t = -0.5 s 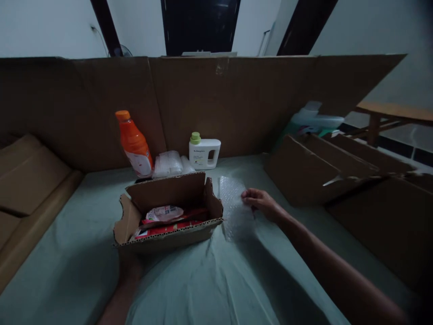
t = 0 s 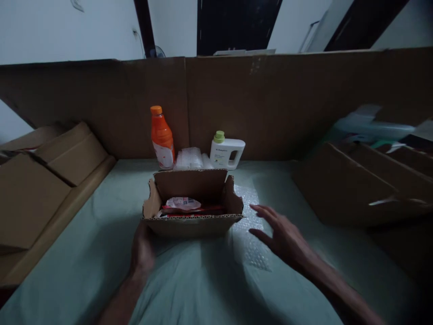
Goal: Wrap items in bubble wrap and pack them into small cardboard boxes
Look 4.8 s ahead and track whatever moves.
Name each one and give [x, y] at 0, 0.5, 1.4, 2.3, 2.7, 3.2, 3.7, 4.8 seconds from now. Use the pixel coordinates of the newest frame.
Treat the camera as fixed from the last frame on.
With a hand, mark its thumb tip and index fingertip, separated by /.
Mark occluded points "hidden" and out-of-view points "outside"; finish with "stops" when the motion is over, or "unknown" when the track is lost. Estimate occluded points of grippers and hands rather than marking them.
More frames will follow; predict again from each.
cardboard box with red packets: [192, 208] [208, 184] [203, 175] [203, 175] [203, 175] [203, 175] [203, 175] [208, 175]
bubble wrap sheet: [250, 227] [250, 227] [247, 227] [241, 265] [233, 280] [229, 272] [229, 272] [257, 213]
left hand: [149, 215]/[157, 208] [168, 190]/[176, 188] [210, 280]/[226, 257] [215, 275]/[217, 252] [212, 295]/[223, 278] [214, 296]/[221, 273] [218, 261]/[219, 252] [190, 187]/[193, 169]
right hand: [250, 227]/[248, 207] [230, 200]/[231, 197] [252, 260]/[245, 262] [245, 305]/[234, 293] [249, 305]/[237, 293] [237, 293]/[230, 289] [238, 287]/[232, 268] [255, 225]/[253, 226]

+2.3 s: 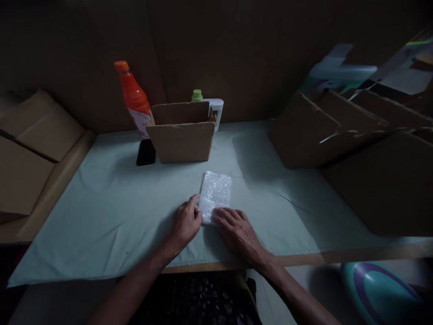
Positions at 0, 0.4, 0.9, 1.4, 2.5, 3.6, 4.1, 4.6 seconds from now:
cardboard box with red packets: [183, 134] [183, 134] [183, 134] [183, 134] [186, 131] [181, 127] [178, 125] [203, 137]
bubble wrap sheet: [214, 197] [207, 206] [205, 203] [207, 205] [218, 146] [191, 125] [189, 126] [206, 131]
left hand: [198, 212]/[200, 196] [195, 223]/[204, 212] [197, 223]/[202, 207] [200, 203]/[202, 197] [168, 142]/[168, 124] [159, 145]/[167, 142] [152, 148]/[145, 132] [181, 162]/[174, 143]
right hand: [220, 225]/[212, 220] [221, 223]/[214, 218] [214, 219]/[209, 218] [215, 216]/[211, 205] [219, 159]/[221, 163] [195, 127]/[201, 126] [219, 119]/[217, 121] [221, 152]/[223, 152]

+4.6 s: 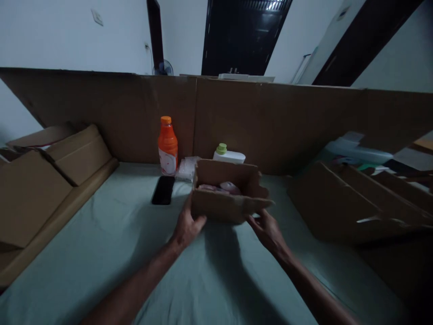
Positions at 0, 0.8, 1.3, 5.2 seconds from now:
cardboard box with red packets: [227, 193] [198, 238] outside [412, 224]
cardboard box with white carton: [31, 197] hidden hidden [176, 229]
bubble wrap sheet: [229, 188] [224, 237] hidden hidden
right hand: [243, 212]/[244, 211] [236, 300]/[242, 222] outside [285, 214]/[287, 210]

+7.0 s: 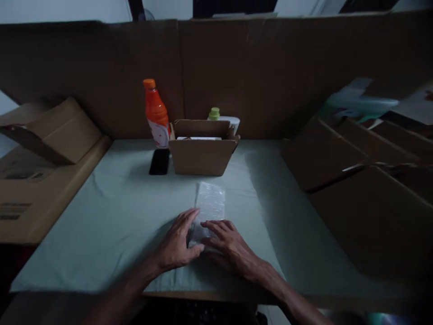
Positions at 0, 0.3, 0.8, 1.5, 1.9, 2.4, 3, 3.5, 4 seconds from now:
bubble wrap sheet: [209, 209] [200, 226] [197, 240] [194, 237] [193, 250] [194, 234] [191, 233] [192, 235] [190, 228]
left hand: [198, 245]/[199, 212] [185, 229]/[187, 210] [188, 213]/[192, 202] [188, 207]/[192, 196] [171, 250]/[191, 235] [183, 256]/[185, 232] [180, 262]/[188, 247] [183, 265]/[188, 249] [176, 244]/[173, 227]
right hand: [211, 250]/[204, 239] [213, 219]/[205, 213] outside/[185, 318] outside/[198, 319] [206, 300]/[194, 295] [223, 288]/[216, 276] [207, 265]/[200, 258] [205, 263]/[199, 258] [198, 247]/[193, 239]

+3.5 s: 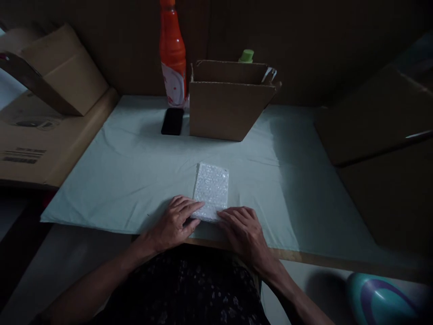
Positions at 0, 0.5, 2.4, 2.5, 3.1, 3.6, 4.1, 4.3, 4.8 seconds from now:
cardboard box with white carton: [230, 100] [230, 100] [229, 143] [233, 144] [232, 146] [224, 148] [308, 147] [320, 152] [336, 130]
bubble wrap sheet: [210, 192] [207, 186] hidden [281, 134] [275, 141] [270, 146] [399, 145] [402, 161] hidden
left hand: [199, 217]/[205, 203] [193, 199]/[189, 184] [188, 148]/[201, 146] [189, 146]/[203, 144] [190, 148]/[202, 144] [184, 169]/[173, 146] [253, 157]/[245, 137] [271, 152]/[270, 134] unknown
right hand: [222, 218]/[216, 213] [215, 205]/[210, 197] unknown

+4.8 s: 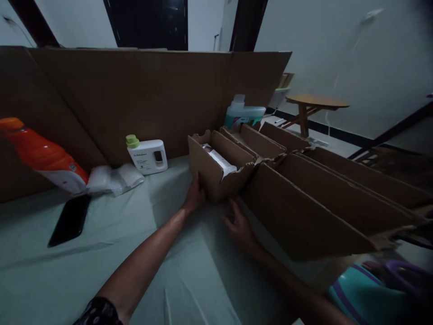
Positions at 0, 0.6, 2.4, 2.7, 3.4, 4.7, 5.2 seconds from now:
cardboard box with snack bags: hidden hidden outside outside outside hidden [87, 240]
bubble wrap sheet: [129, 177] [129, 177] [129, 177] [129, 177] [129, 177] [127, 171] [178, 191]

